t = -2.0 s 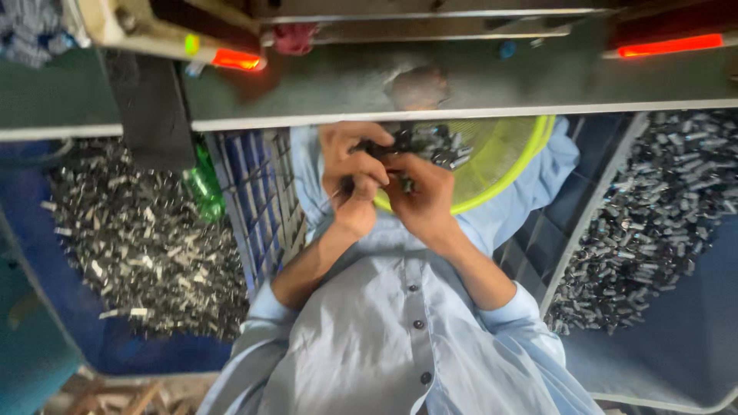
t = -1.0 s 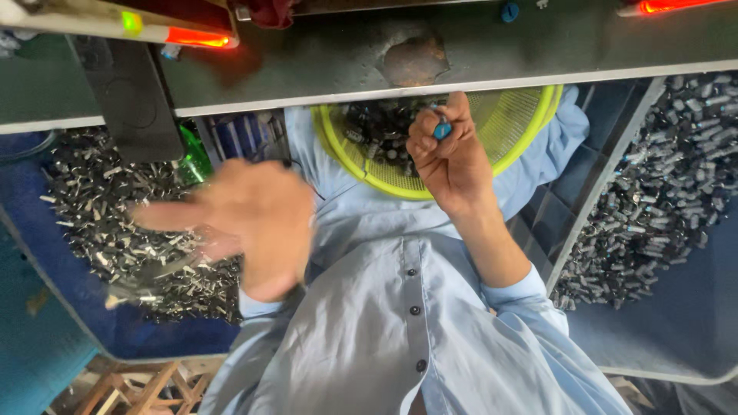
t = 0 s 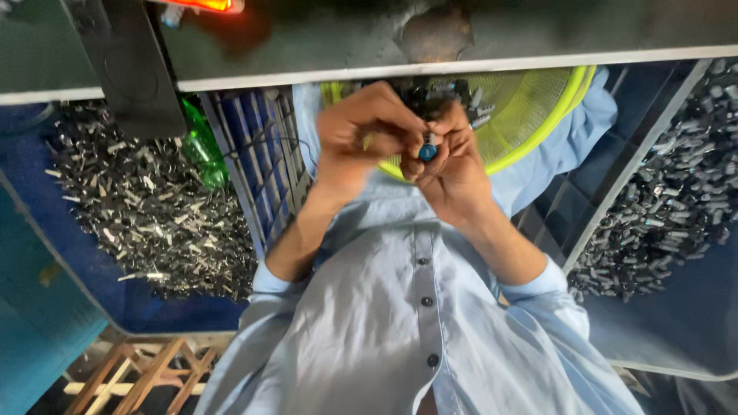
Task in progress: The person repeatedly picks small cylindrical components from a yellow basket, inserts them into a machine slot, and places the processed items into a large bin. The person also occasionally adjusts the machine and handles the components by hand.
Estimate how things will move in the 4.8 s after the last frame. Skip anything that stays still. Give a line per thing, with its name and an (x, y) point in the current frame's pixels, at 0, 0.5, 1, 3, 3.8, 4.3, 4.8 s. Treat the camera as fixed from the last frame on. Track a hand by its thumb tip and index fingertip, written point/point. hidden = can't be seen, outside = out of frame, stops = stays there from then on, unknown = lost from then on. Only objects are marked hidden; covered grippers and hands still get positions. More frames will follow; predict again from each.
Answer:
small grey component with blue cap: hidden hidden hidden hidden (437, 132) outside hidden
left hand: (386, 134)/(402, 130) (350, 65)/(343, 80) (446, 78)/(447, 52) (390, 163)/(390, 167) (417, 145)/(414, 131) (405, 171)/(410, 149) (403, 137)/(406, 127)

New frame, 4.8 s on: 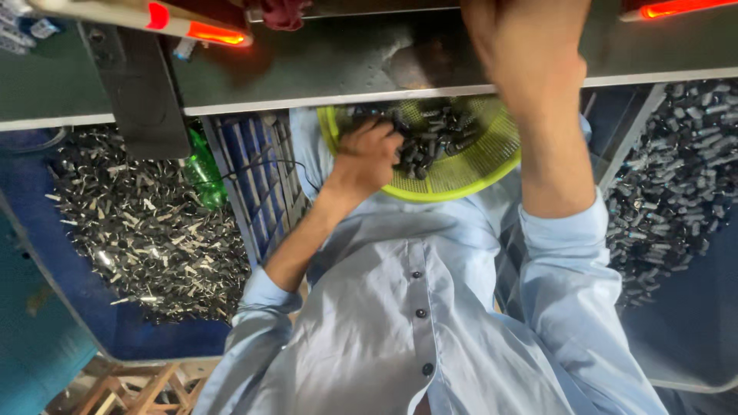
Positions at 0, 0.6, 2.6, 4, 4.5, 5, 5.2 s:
left hand: (394, 159)/(397, 149) (425, 168)/(417, 139) (372, 163)/(377, 162) (354, 146)/(408, 142) (400, 169)/(406, 151) (438, 129)/(437, 123) (447, 95)/(449, 90)

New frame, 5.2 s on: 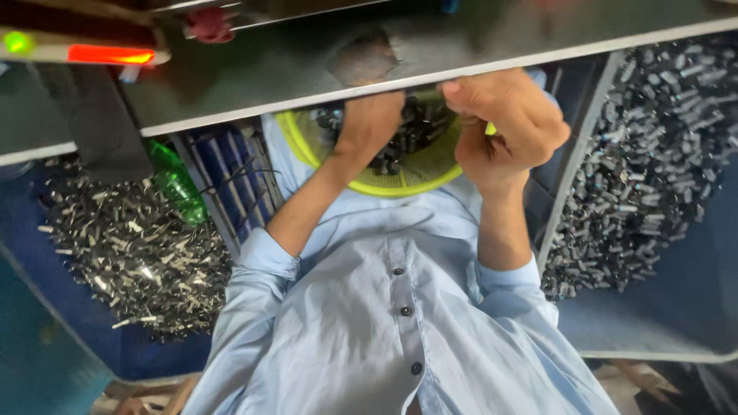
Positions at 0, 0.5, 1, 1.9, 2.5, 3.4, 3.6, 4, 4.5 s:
small grey component with blue cap: hidden (442, 142) (420, 145) (400, 109) outside hidden hidden hidden hidden
small grey component with blue cap: hidden hidden hidden hidden hidden (346, 107) (348, 112) (365, 96) outside
black clip with metal strip: hidden hidden (393, 149) (289, 101) (285, 82) hidden hidden hidden hidden
left hand: (404, 88)/(406, 82) (430, 155)/(436, 131) (397, 155)/(393, 142) (320, 81)/(288, 111) (315, 70)/(292, 96) (332, 113)/(315, 94) (335, 117)/(330, 107) (304, 153)/(305, 135) (281, 80)/(300, 88)
right hand: (475, 89)/(457, 81) (446, 142)/(456, 132) (420, 149)/(447, 139) (401, 111)/(419, 100) outside (367, 105)/(358, 98) (363, 108)/(356, 96) (361, 102)/(385, 87) outside

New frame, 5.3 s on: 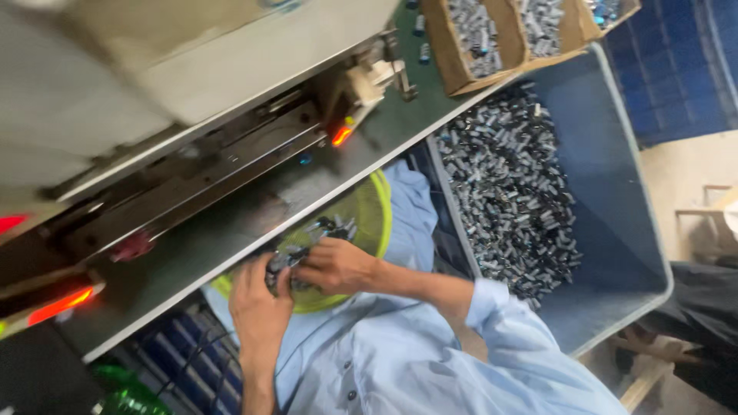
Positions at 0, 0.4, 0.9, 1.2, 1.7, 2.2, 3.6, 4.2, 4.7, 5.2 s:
small grey component with blue cap: hidden hidden hidden hidden (312, 261) (293, 265) (272, 298) (286, 181) (201, 135) (195, 141)
black clip with metal strip: hidden hidden hidden hidden hidden (277, 282) (220, 333) (173, 283) (174, 280) (170, 354)
left hand: (283, 275)/(268, 260) (289, 259)/(275, 236) (295, 272)/(290, 262) (297, 272)/(298, 265) (301, 267)/(293, 258) (290, 270)/(281, 266) (262, 295)/(261, 301) (198, 244)/(192, 284) (192, 237)/(188, 277) (185, 302)/(214, 312)
right hand: (307, 280)/(289, 271) (320, 266)/(298, 246) (330, 256)/(311, 232) (318, 259)/(310, 244) (318, 262)/(313, 251) (296, 261)/(307, 248) (283, 290)/(278, 285) (283, 204)/(279, 167) (221, 123)/(206, 126) (259, 289)/(241, 288)

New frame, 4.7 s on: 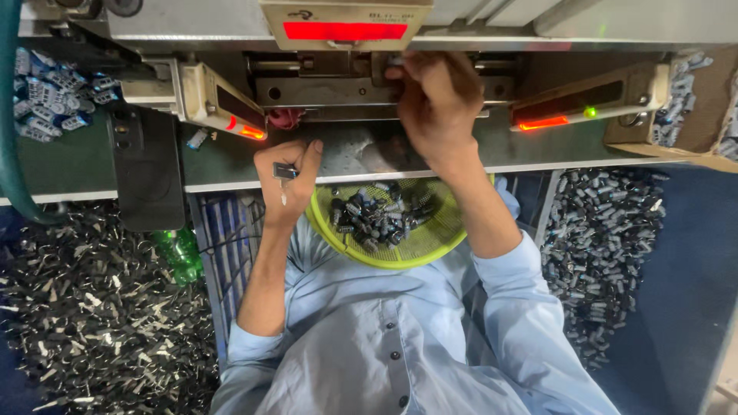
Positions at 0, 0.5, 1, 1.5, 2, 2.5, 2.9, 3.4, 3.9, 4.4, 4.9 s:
small grey component with blue cap: hidden hidden (389, 201) (374, 209) (430, 128) (410, 94) (392, 64) (392, 64) hidden hidden hidden
small grey component with blue cap: hidden hidden hidden hidden hidden hidden hidden (381, 222) (435, 106) (394, 57) (394, 65)
black clip with metal strip: (285, 172) (265, 229) hidden hidden hidden hidden hidden hidden hidden hidden hidden
left hand: (318, 144)/(296, 175) (300, 194)/(310, 216) (385, 207)/(381, 196) (363, 218)/(366, 219) (243, 285)/(257, 263) (368, 229)/(369, 200) (347, 238)/(356, 225) (366, 227)/(364, 215) (348, 220)/(357, 207) (358, 220)/(362, 230) (366, 224)/(357, 213)
right hand: (416, 60)/(410, 55) (361, 220)/(351, 210) (399, 207)/(396, 196) (377, 214)/(389, 198) (430, 124)/(453, 119) (429, 81)/(409, 80) (392, 232)/(381, 220) (388, 223)/(394, 210) (428, 112)/(446, 101) (409, 53)/(397, 54) (384, 225)/(377, 212)

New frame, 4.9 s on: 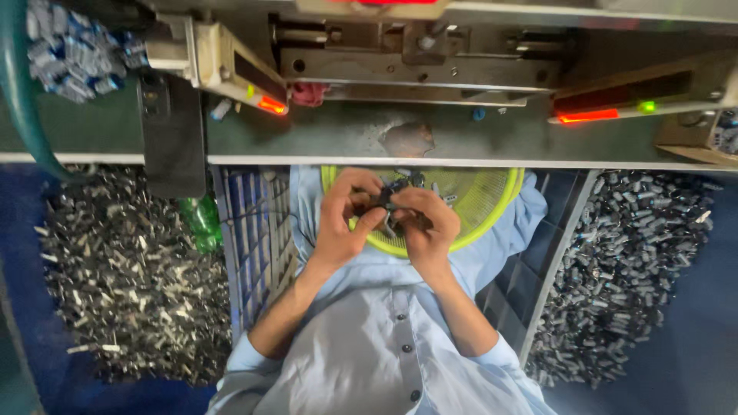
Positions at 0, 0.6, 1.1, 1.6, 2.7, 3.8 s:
small grey component with blue cap: (389, 202) (399, 179) (403, 35) hidden hidden hidden
small grey component with blue cap: hidden hidden hidden hidden (434, 200) (430, 32)
left hand: (384, 210)/(376, 198) (328, 220)/(325, 210) (386, 212)/(383, 189) (421, 189)/(416, 174) (412, 209)/(410, 199) (388, 201)/(363, 189)
right hand: (403, 212)/(397, 198) (399, 178)/(421, 171) (436, 48)/(414, 27) (433, 68)/(427, 47) (429, 202)/(454, 193) (453, 86)/(450, 69)

